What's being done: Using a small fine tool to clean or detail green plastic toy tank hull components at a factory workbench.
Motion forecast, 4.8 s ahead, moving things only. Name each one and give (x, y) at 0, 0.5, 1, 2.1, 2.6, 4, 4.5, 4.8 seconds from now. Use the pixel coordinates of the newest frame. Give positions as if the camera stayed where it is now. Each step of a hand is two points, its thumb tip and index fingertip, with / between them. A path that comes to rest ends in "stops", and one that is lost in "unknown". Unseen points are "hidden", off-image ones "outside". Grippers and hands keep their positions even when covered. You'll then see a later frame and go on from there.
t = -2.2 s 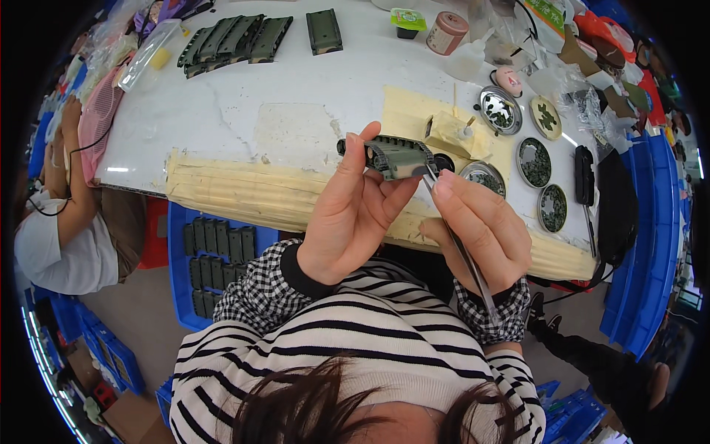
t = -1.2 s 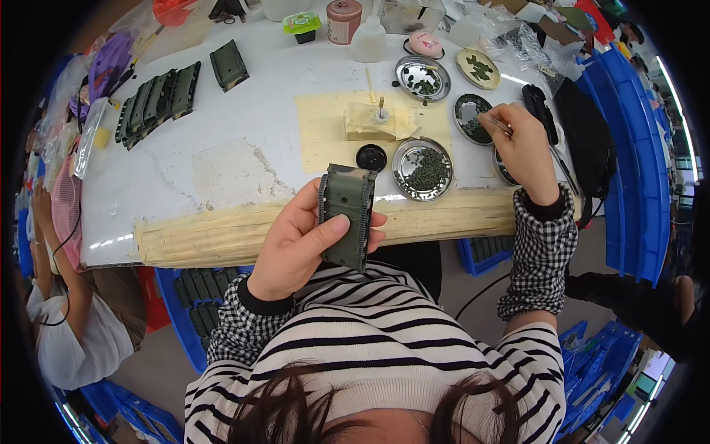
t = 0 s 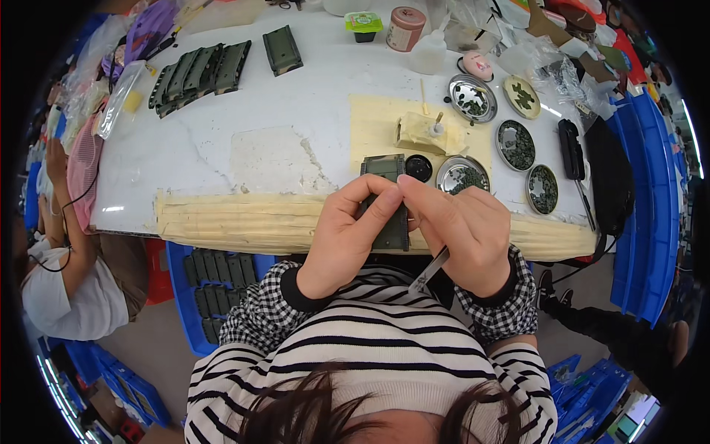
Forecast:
green toy tank hull: (385, 203) (380, 204) (387, 205) (394, 211) (384, 204) (382, 217) (394, 224) (383, 219)
metal tweezers: (430, 270) (448, 262) (455, 238) (471, 246) (446, 262) (558, 193) (481, 258) (455, 267)
left hand: (393, 189)/(406, 196) (387, 193)/(399, 199) (392, 217)/(368, 146) (394, 225)/(383, 159) (390, 217)/(374, 151) (390, 221)/(371, 154) (398, 212)/(414, 212) (389, 204)/(399, 212)
right hand: (426, 214)/(409, 178) (414, 210)/(413, 190) (428, 189)/(432, 174) (426, 202)/(430, 187) (420, 206)/(424, 176) (542, 186)/(549, 188) (427, 224)/(428, 211) (414, 223)/(416, 207)

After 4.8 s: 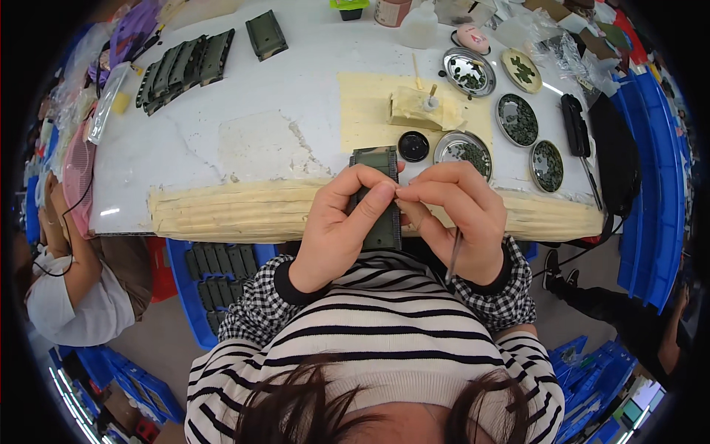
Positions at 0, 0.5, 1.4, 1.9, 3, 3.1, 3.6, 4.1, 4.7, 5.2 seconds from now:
green toy tank hull: (376, 200) (355, 189) (376, 198) (385, 195) (365, 194) (367, 196) (370, 199) (366, 194) (353, 181) (358, 185)
metal tweezers: (455, 249) (413, 262) (434, 241) (435, 248) (532, 170) (514, 159) (504, 150) (517, 143) (503, 169) (488, 161)
thin glue applicator pin: (433, 92) (433, 92) (433, 92) (433, 92) (453, 114) (441, 123) (424, 125) (449, 108) (433, 131) (411, 138)
left hand: (382, 184)/(393, 192) (355, 194)/(338, 122) (374, 211)/(382, 144) (378, 211)/(387, 141) (348, 151)/(398, 140) (352, 152)/(404, 141) (352, 154)/(406, 145) (341, 151)/(392, 140) (377, 188)/(373, 144) (382, 195)/(379, 155)
right hand: (409, 203)/(410, 186) (379, 208)/(385, 196) (398, 177)/(404, 164) (402, 185)/(403, 168) (462, 108)/(465, 100) (450, 118)/(447, 109) (443, 111)/(439, 114) (468, 96)/(466, 101) (447, 120)/(446, 115) (429, 121)/(424, 122)

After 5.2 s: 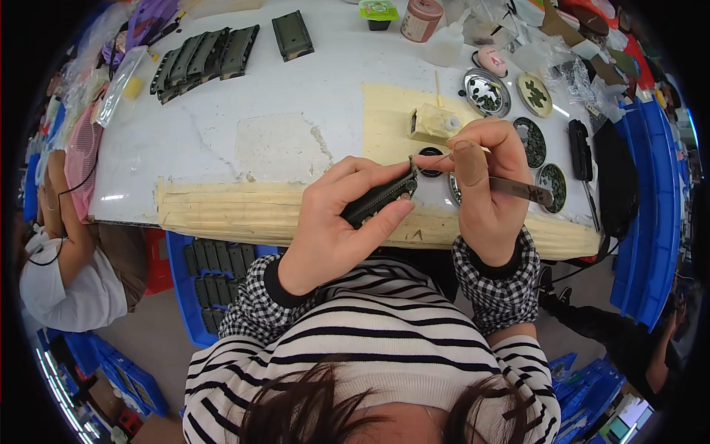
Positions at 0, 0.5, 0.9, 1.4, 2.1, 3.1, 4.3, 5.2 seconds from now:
green toy tank hull: (380, 196) (389, 178) (385, 185) (390, 197) (394, 199) (389, 200) (241, 135) (241, 135)
green toy tank hull: (292, 36) (292, 36) (292, 36) (292, 36) (292, 36) (292, 36) (304, 17) (360, 180)
metal tweezers: (508, 186) (482, 148) (480, 230) (472, 253) (463, 279) (481, 257) (544, 240) (512, 194)
thin glue applicator pin: (444, 159) (461, 114) stops
left hand: (403, 208)/(403, 169) (375, 182)/(392, 157) (339, 154)/(404, 158) (343, 161)/(408, 176) (359, 171)/(416, 172) (339, 156)/(411, 172) (314, 24)/outside (366, 173)/(345, 121)
right hand: (459, 144)/(453, 143) (468, 118)/(473, 110) (436, 182)/(445, 149) (425, 199)/(430, 167) (422, 216)/(427, 180) (428, 215)/(442, 174) (602, 268)/(519, 201) (481, 181)/(485, 173)

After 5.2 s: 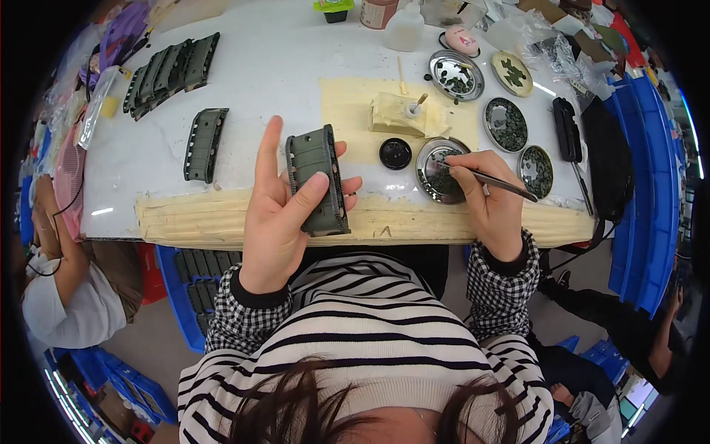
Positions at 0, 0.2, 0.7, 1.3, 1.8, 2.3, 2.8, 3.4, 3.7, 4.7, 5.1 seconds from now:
green toy tank hull: (317, 181) (327, 192) (363, 215) (364, 218) (366, 224) (366, 219) (303, 187) (281, 183) (296, 180) (303, 182) (307, 187)
metal tweezers: (488, 181) (497, 192) (456, 217) (449, 235) (452, 217) (449, 215) (460, 167) (461, 165) (453, 198) (449, 199) (448, 221)
left hand: (319, 174)/(300, 121) (325, 180)/(340, 159) (347, 183)/(362, 213) (345, 178)/(361, 216) (346, 182)/(363, 220) (348, 181)/(362, 218) (321, 190)/(322, 140) (284, 171)/(294, 137) (308, 172)/(308, 140) (315, 175)/(316, 145) (319, 183)/(314, 147)
right hand: (453, 170)/(456, 160) (453, 184)/(451, 170) (399, 224)/(397, 206) (387, 234)/(386, 210) (397, 223)/(390, 207) (395, 218)/(388, 204) (423, 155)/(416, 150) (427, 158)/(414, 156) (412, 189)/(395, 187) (396, 189)/(386, 182) (393, 206)/(386, 195)

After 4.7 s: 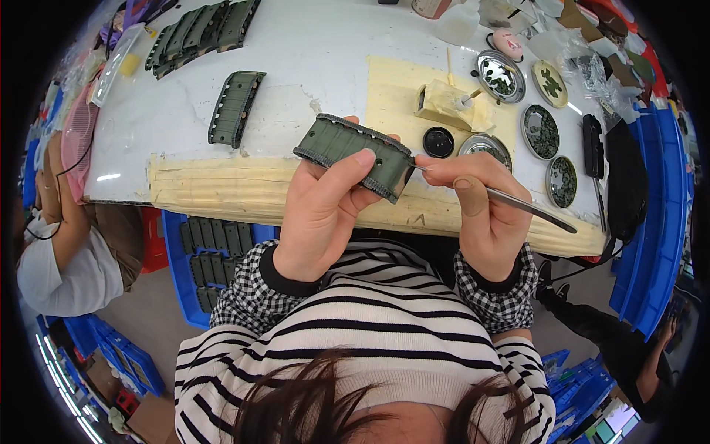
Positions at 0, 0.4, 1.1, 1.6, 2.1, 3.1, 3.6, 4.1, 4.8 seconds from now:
green toy tank hull: (355, 155) (357, 161) (368, 171) (376, 170) (372, 164) (401, 187) (419, 199) (418, 200) (405, 189)
metal tweezers: (496, 195) (494, 216) (495, 254) (516, 243) (522, 178) (532, 182) (499, 236) (465, 262) (525, 202)
left hand: (362, 151)/(361, 122) (364, 160)/(358, 123) (364, 174)/(365, 124) (365, 167)/(373, 120) (386, 165)/(381, 125) (396, 161)/(407, 177) (409, 157)/(420, 188) (406, 156)/(420, 187) (403, 168)/(417, 141)
right hand: (446, 178)/(436, 169) (442, 194)/(436, 182) (446, 225)/(448, 210) (483, 223)/(473, 200) (491, 162)/(490, 156) (502, 164)/(490, 157) (445, 225)/(448, 193) (419, 250)/(432, 205) (484, 183)/(476, 170)

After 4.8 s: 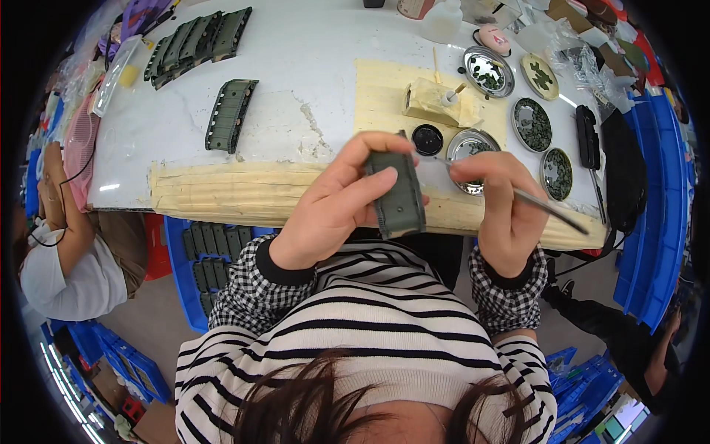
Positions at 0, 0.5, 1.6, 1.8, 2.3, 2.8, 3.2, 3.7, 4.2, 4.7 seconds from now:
green toy tank hull: (394, 186) (346, 157) (350, 153) (350, 154) (350, 153) (367, 155) (368, 116) (370, 96) (385, 110) (405, 210)
metal tweezers: (515, 193) (482, 147) (477, 218) (476, 216) (471, 226) (487, 266) (500, 272) (487, 273) (507, 238) (495, 234)
left hand: (391, 166)/(405, 139) (360, 163)/(346, 113) (354, 140)/(356, 123) (356, 141)/(355, 123) (356, 141)/(353, 120) (347, 135)/(375, 110) (283, 92)/(365, 93) (296, 70)/(376, 94) (309, 80)/(389, 102) (337, 183)/(415, 166)
right hand: (472, 176)/(463, 164) (445, 140)/(440, 139) (428, 203)/(414, 194) (426, 203)/(412, 194) (414, 211)/(408, 197) (431, 288)/(436, 225) (458, 251)/(461, 248) (465, 295)/(444, 226) (487, 223)/(470, 198) (414, 241)/(482, 217)

